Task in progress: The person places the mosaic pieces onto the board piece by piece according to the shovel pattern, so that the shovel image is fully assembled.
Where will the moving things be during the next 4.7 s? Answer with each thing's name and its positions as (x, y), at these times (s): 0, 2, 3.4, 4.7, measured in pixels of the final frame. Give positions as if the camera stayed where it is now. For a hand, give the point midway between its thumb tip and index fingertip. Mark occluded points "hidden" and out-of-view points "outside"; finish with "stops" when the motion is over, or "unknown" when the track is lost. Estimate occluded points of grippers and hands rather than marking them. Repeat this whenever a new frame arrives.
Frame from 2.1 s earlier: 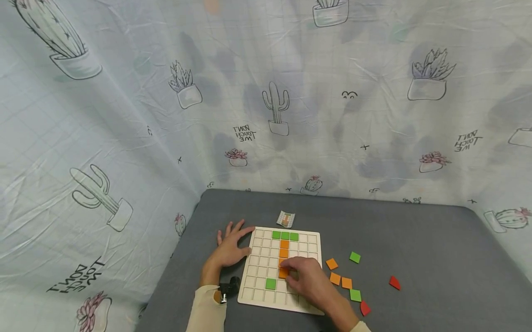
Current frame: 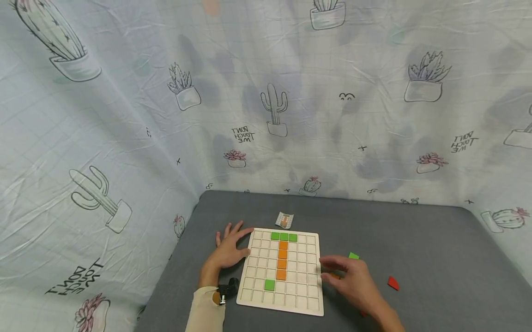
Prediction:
orange square tile: (330, 264) (330, 264) (330, 263) (309, 260)
right hand: (318, 272) (327, 265) (330, 264) (310, 262)

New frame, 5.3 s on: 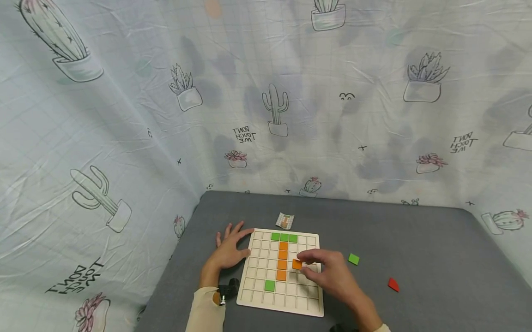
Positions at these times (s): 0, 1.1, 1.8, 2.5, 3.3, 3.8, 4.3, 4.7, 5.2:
orange square tile: (297, 265) (274, 270) (271, 274) stops
right hand: (297, 267) (270, 273) (267, 275) (266, 275) (293, 277) (318, 280) (335, 282) stops

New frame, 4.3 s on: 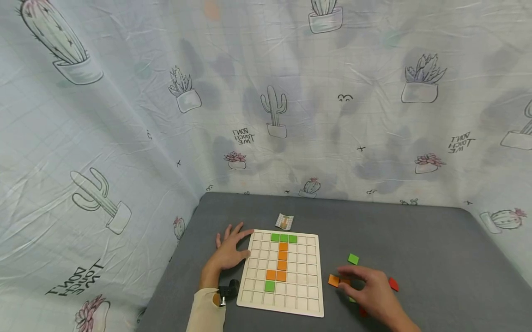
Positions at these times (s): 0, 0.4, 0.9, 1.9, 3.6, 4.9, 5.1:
orange square tile: (333, 280) (333, 280) (333, 281) (331, 276) (300, 269) (291, 276) (291, 277)
right hand: (336, 282) (334, 282) (332, 284) (330, 280) (299, 272) (290, 279) (289, 279)

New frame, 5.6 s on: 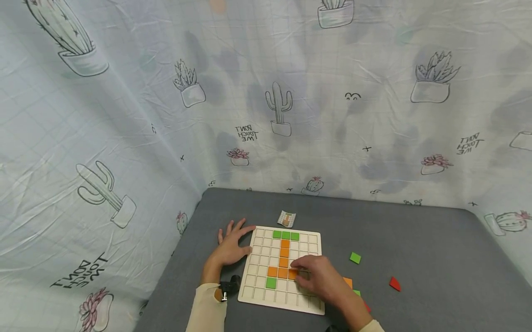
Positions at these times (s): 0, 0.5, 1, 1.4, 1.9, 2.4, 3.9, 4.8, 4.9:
green square tile: (356, 258) (356, 258) (356, 258) (356, 258) (356, 258) (355, 258) (355, 258) (323, 267) (316, 271)
right hand: (291, 275) (301, 274) (328, 269) (353, 263) (360, 258) (357, 257) (356, 261) (324, 270) (316, 273)

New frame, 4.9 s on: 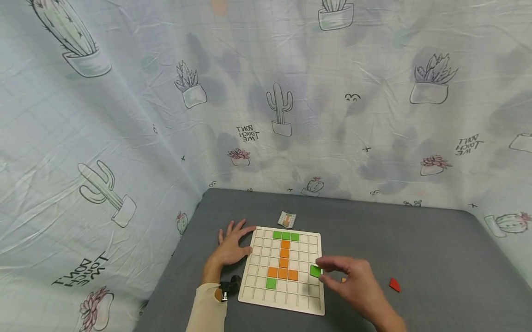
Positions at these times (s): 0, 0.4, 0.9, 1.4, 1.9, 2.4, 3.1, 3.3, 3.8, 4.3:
green square tile: (316, 271) (297, 281) (286, 292) (282, 297) stops
right hand: (316, 274) (296, 283) (284, 294) (278, 301) (276, 302) (283, 299) (330, 297) (342, 296) (352, 299) (352, 299)

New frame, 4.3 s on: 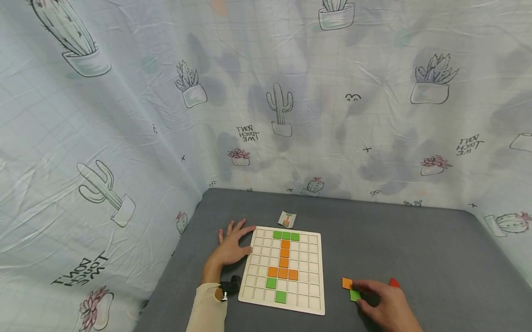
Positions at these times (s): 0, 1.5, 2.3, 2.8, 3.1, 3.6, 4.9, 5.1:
green square tile: (355, 295) (346, 281) (319, 273) (301, 281) (295, 284) (292, 286) stops
right hand: (352, 299) (345, 285) (318, 276) (299, 283) (293, 286) (288, 289) (296, 282) (303, 279)

